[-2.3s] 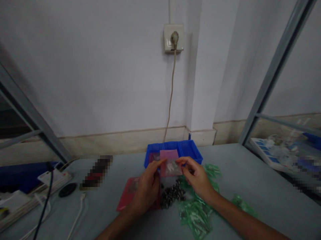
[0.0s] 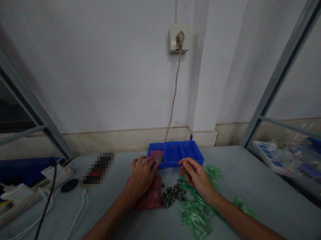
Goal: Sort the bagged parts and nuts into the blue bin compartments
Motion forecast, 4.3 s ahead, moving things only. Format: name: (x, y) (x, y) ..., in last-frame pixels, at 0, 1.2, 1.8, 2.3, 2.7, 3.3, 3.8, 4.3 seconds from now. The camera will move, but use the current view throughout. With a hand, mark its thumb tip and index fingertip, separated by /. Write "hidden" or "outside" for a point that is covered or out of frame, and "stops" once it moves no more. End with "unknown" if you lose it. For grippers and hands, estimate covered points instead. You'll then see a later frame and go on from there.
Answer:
pink bag of small parts: hidden (136, 190) (158, 174) (175, 167) (176, 174) (175, 166) (172, 165) (174, 169)
left hand: (157, 165)/(157, 164) (140, 179)/(143, 176) (149, 166)/(157, 165) (169, 173)/(168, 182) (171, 185)/(175, 181) (167, 175)/(172, 165) (162, 171)/(162, 153) (162, 168)/(166, 165)
right hand: (183, 161)/(179, 165) (183, 161)/(180, 165) (179, 169)/(177, 164) (181, 165)/(180, 169) (182, 163)/(183, 162) (183, 162)/(183, 167) (183, 165)/(179, 163) (181, 164)/(182, 166)

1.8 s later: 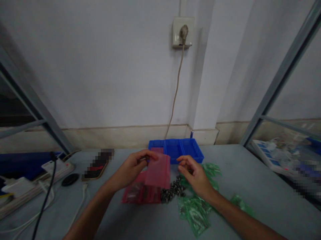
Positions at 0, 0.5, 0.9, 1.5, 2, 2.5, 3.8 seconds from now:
pink bag of small parts: (158, 171) (175, 164) (176, 171) (175, 163) (172, 162) (174, 166) (172, 163)
left hand: (149, 162)/(157, 161) (169, 169)/(167, 178) (171, 181)/(175, 178) (167, 172)/(172, 162) (162, 167)/(162, 150) (162, 164)/(167, 161) (166, 163)/(165, 172)
right hand: (179, 166)/(177, 161) (181, 162)/(180, 166) stops

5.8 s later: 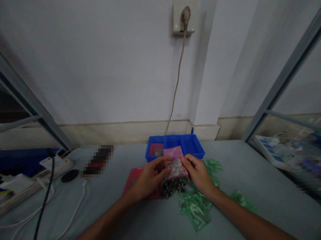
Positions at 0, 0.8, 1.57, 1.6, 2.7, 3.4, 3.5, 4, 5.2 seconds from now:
pink bag of small parts: (175, 163) (174, 162) (155, 144) (157, 146) (171, 171) (158, 151) (155, 144) (156, 146) (156, 149)
left hand: (171, 169)/(173, 161) (171, 170)/(173, 161) (152, 149)/(153, 144) (154, 151)/(156, 146) (168, 168)/(169, 153) (160, 145)/(161, 136) (157, 139)/(156, 133) (155, 141)/(156, 136) (136, 169)/(141, 166)
right hand: (181, 158)/(184, 168) (180, 161)/(182, 167) (181, 159)/(179, 159) (180, 160)/(179, 158) (179, 168)/(175, 159) (181, 160)/(183, 151) (182, 160)/(184, 150) (183, 159)/(183, 150) (182, 160)/(181, 153)

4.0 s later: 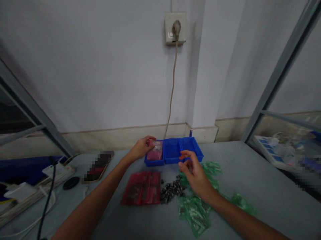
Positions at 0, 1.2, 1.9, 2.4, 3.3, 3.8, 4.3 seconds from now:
pink bag of small parts: (134, 189) (134, 189) (146, 176) (169, 172) (163, 171) (168, 166) (171, 175)
left hand: (154, 145)/(155, 140) (135, 174)/(141, 171) (145, 166)/(147, 166) (158, 165)/(165, 158) (159, 165)/(162, 177) (159, 172)/(164, 162) (162, 170)/(160, 184)
right hand: (180, 162)/(181, 154) (179, 164)/(179, 157) (176, 169)/(175, 162) (176, 167)/(174, 169) (176, 172)/(169, 174) (178, 167)/(172, 164) (177, 164)/(180, 173)

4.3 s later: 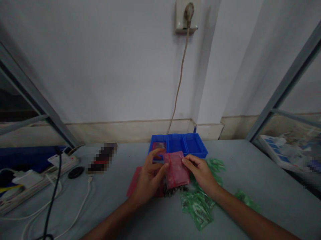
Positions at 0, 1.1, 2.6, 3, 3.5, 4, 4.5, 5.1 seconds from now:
pink bag of small parts: (176, 169) (172, 168) (171, 169) (176, 165) (168, 166) (170, 166) (176, 167) (170, 165)
left hand: (167, 164)/(164, 178) (168, 164)/(167, 172) (166, 160)/(161, 171) (164, 165)/(172, 161) (167, 165)/(170, 166) (166, 160)/(172, 166) (164, 171)/(174, 160) (165, 159)/(170, 165)
right hand: (182, 159)/(184, 168) (181, 160)/(182, 166) (179, 170)/(175, 162) (183, 160)/(184, 154) (181, 162)/(179, 155) (180, 170)/(174, 162) (182, 161)/(185, 154) (181, 164)/(178, 164)

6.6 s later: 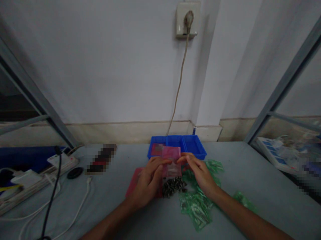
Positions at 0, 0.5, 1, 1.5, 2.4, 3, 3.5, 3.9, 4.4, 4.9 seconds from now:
pink bag of small parts: (172, 162) (172, 171) (172, 160) (171, 169) (175, 165) (158, 146) (159, 149) stops
pink bag of small parts: hidden hidden hidden hidden (137, 181) hidden hidden hidden (142, 181) (164, 178)
left hand: (163, 167)/(172, 161) (166, 163)/(163, 175) (165, 169)/(173, 164) unknown
right hand: (186, 156)/(178, 163) (179, 163)/(182, 172) (187, 155)/(179, 163) (181, 163)/(180, 165) (180, 163)/(181, 157) (182, 161)/(184, 152) (181, 161)/(181, 154) (181, 162)/(180, 156) (180, 163)/(178, 159) (175, 173)/(174, 165)

